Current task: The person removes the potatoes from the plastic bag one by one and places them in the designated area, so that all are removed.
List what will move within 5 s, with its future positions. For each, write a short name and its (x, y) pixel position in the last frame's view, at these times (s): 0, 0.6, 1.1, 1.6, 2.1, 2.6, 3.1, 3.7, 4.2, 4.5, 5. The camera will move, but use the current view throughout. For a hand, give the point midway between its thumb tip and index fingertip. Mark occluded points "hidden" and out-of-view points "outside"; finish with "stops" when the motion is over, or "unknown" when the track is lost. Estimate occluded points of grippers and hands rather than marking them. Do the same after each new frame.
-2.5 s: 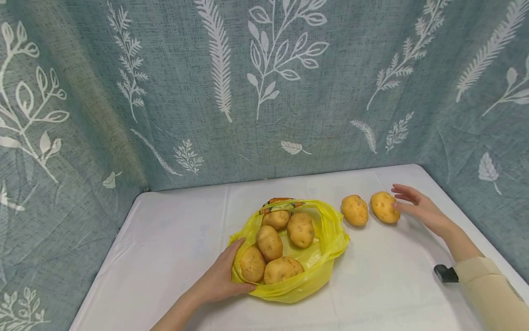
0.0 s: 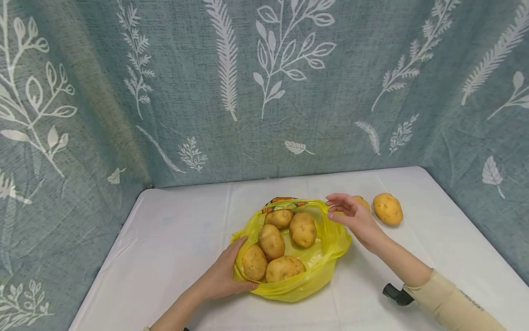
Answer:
right hand: (314, 205) (304, 215) (300, 221) (295, 223) (293, 225) (293, 226) (292, 225) (293, 226) (295, 226) (297, 225) (300, 222)

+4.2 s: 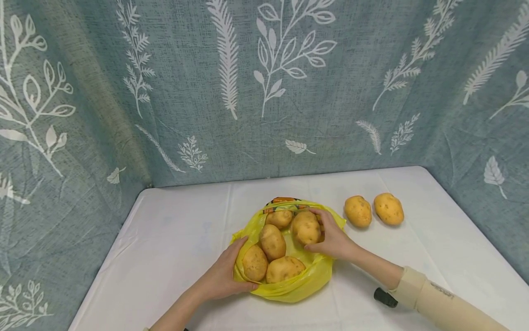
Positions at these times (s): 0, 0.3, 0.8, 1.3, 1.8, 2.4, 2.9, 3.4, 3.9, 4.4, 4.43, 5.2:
yellow-brown potato: (306, 229) (308, 228) (312, 225) (316, 224) (322, 223) (331, 220) (339, 218) (346, 217) (360, 214) (373, 210) (374, 210) (393, 205)
right hand: (296, 225) (297, 225) (301, 222) (305, 221) (311, 220) (319, 217) (327, 215) (334, 213) (347, 210) (359, 207) (360, 207) (379, 200)

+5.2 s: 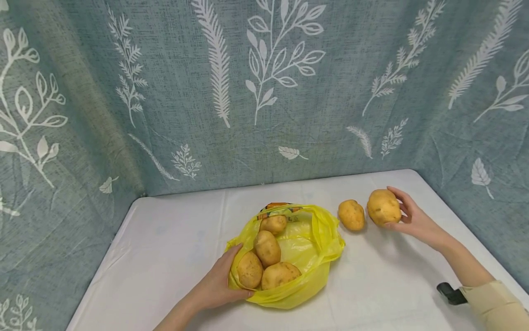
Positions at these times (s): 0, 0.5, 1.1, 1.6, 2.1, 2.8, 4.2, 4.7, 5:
yellow-brown potato: (384, 208) (396, 203) (407, 202) (411, 205) (411, 207) (409, 209) (406, 210) stops
right hand: (371, 203) (383, 199) (394, 198) (399, 200) (398, 203) (396, 206) (398, 207) (397, 198) (399, 193)

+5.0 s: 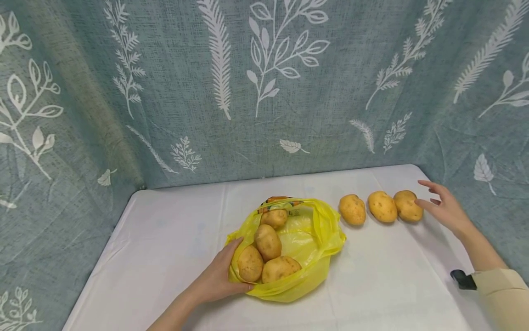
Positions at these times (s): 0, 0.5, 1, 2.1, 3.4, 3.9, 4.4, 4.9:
right hand: (401, 189) (386, 184) (369, 184) (312, 202) (267, 233) (260, 237) stops

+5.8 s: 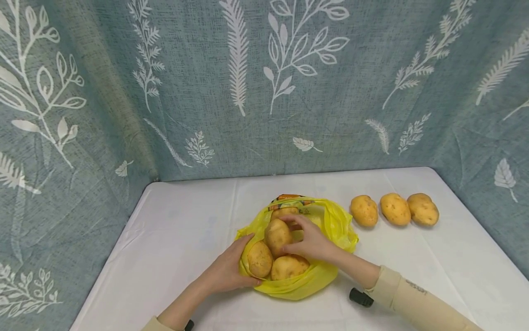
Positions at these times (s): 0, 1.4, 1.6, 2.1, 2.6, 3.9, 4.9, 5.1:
yellow-brown potato: (279, 236) (304, 227) (310, 224) (328, 222) (346, 222) (385, 232) (417, 239) (424, 239)
right hand: (269, 232) (296, 220) (303, 217) (320, 214) (338, 215) (376, 224) (408, 230) (414, 230)

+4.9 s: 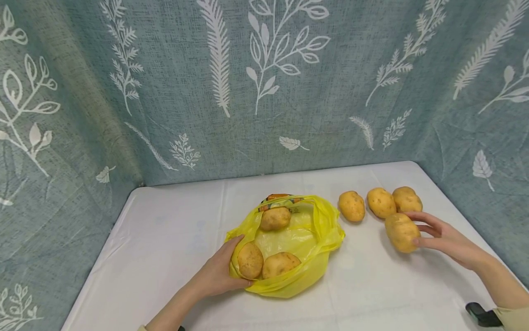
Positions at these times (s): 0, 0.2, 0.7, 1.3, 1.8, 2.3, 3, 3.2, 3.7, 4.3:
yellow-brown potato: (402, 233) (408, 232) (422, 232) (428, 233) stops
right hand: (393, 224) (399, 224) (411, 222) (415, 222) stops

